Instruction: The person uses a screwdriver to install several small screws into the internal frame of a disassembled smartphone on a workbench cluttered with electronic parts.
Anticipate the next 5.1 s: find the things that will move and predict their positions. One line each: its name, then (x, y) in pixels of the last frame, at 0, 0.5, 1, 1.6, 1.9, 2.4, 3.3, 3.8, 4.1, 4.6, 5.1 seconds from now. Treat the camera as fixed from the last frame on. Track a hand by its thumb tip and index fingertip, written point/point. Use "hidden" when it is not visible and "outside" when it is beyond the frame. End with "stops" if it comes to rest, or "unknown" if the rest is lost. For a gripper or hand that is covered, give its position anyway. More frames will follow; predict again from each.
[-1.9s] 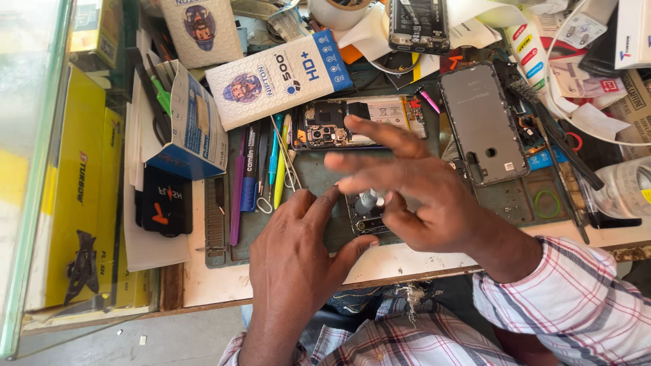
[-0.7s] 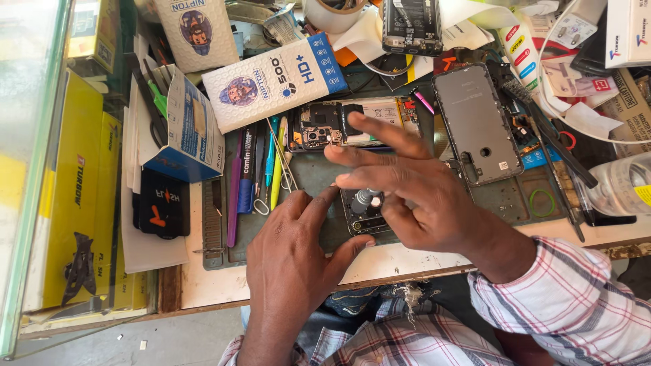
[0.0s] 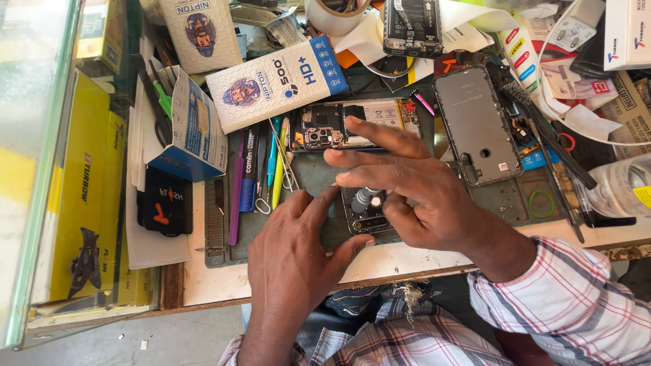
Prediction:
grey metal precision screwdriver: (363, 199) (365, 183) (424, 160) (564, 175) (569, 176) (417, 152) (411, 157) (406, 163) (392, 176) (387, 161) (388, 160)
left hand: (373, 245)/(331, 185) (373, 243)/(329, 191) (369, 243)/(334, 188) (367, 245)/(337, 184) (367, 244)/(334, 185) (373, 247)/(329, 166) (365, 240)/(335, 169) (365, 240)/(334, 167) (367, 238)/(332, 167) stops
right hand: (385, 191)/(341, 172) (363, 204)/(346, 145) (415, 184)/(428, 108) (551, 175)/(559, 166) (558, 177)/(568, 162) (403, 173)/(405, 115) (395, 178)/(409, 123) (390, 183)/(400, 135) (377, 193)/(379, 152) (365, 188)/(366, 135) (393, 175)/(368, 137)

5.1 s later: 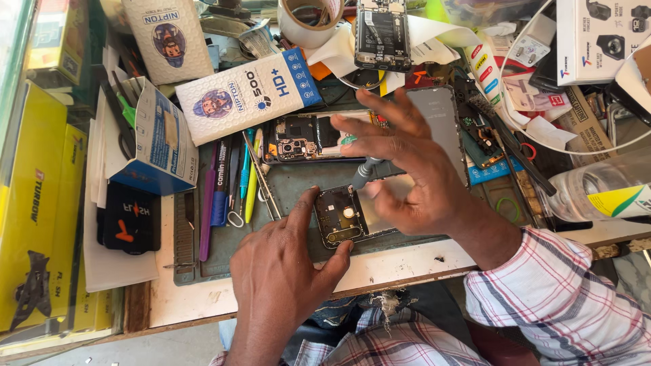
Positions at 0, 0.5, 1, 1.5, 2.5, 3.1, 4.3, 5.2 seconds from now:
grey metal precision screwdriver: (365, 171) (365, 171) (365, 171) (362, 178) (364, 174) (362, 168) (361, 168) (400, 153)
right hand: (370, 185)/(344, 149) (371, 176)/(343, 149) (369, 177)/(343, 150) (365, 181)/(342, 161) (372, 175)/(342, 154) (368, 179)/(341, 147) (360, 189)/(344, 146) (391, 177)/(400, 99)

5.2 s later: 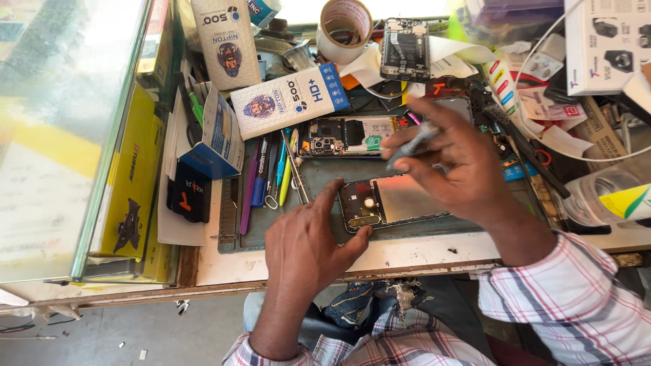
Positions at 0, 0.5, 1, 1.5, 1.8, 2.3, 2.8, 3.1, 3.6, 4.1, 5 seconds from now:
grey metal precision screwdriver: (410, 145) (397, 157) (447, 134) (551, 175) (535, 186) (547, 194) (547, 193) (536, 181) (427, 148) (391, 168) (384, 178)
left hand: (365, 234)/(335, 177) (366, 235)/(335, 181) (367, 235)/(336, 181) (362, 236)/(333, 179) (361, 237)/(332, 179) (366, 241)/(339, 180) (338, 178)/(312, 103) (378, 229)/(349, 172) (375, 233)/(334, 176) (370, 232)/(336, 175) (369, 232)/(330, 179)
right hand: (402, 167)/(410, 100) (384, 178)/(384, 119) (437, 151)/(445, 105) (536, 176)/(551, 164) (527, 188)/(537, 172) (539, 192)/(551, 183) (531, 192)/(548, 182) (521, 183)/(536, 167) (412, 169)/(422, 139) (382, 188)/(380, 140) (377, 196)/(373, 157)

